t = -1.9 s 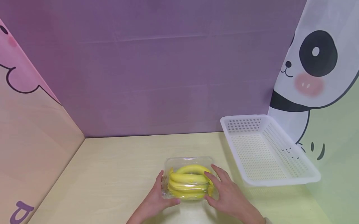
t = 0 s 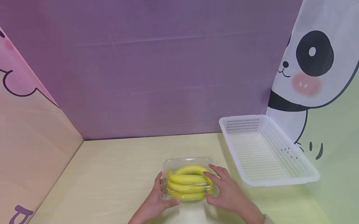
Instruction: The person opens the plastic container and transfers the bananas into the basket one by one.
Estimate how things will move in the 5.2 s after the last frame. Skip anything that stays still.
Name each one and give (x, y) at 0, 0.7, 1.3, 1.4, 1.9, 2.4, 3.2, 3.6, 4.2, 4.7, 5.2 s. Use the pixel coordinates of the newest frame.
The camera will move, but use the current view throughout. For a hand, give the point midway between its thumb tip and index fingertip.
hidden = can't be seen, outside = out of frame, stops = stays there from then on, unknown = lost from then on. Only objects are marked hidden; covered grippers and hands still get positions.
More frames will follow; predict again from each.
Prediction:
right hand: (200, 181) (200, 181) (200, 179) (200, 179) (200, 175) (201, 171) (205, 162) (207, 158) (208, 152) (207, 150) (206, 149)

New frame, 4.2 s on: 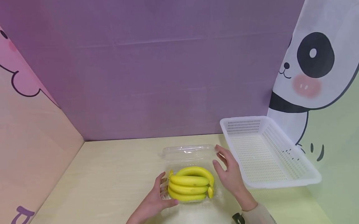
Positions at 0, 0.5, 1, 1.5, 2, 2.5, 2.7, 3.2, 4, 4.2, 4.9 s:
right hand: (208, 153) (208, 151) (206, 150) (205, 149) (204, 151) (205, 153) (205, 154) (205, 155) (203, 156) (203, 157) (202, 158)

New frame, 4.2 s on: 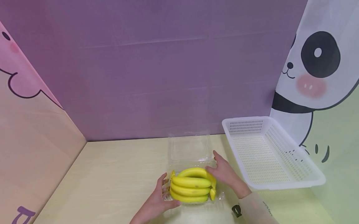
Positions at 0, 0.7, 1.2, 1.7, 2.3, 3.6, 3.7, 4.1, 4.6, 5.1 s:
right hand: (205, 157) (204, 159) (202, 158) (197, 162) (193, 170) (186, 183) (186, 184) (183, 185) stops

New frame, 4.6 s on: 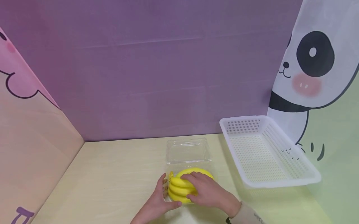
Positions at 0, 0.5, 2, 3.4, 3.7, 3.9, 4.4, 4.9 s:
bunch of yellow bananas: (188, 190) (188, 190) (189, 184) (193, 175) (194, 174) (195, 172) (200, 168) (206, 164)
right hand: (180, 184) (180, 185) (182, 178) (187, 169) (189, 168) (190, 166) (197, 163) (203, 160)

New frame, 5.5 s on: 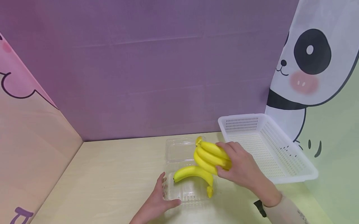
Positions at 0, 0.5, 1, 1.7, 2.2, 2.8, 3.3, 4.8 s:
bunch of yellow bananas: (213, 157) (218, 156) (225, 155) (234, 152) (240, 149) (249, 151) (255, 154) (268, 158)
right hand: (212, 155) (217, 153) (224, 152) (233, 148) (239, 146) (246, 148) (251, 149) (260, 152)

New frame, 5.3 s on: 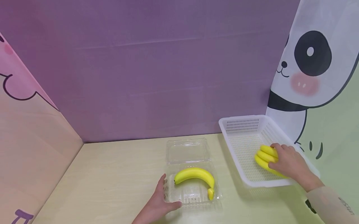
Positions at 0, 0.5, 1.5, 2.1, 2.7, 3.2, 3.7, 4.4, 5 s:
right hand: (263, 155) (265, 155) (266, 156) (266, 155) (264, 154) (259, 152) (253, 154) (247, 155) (243, 157)

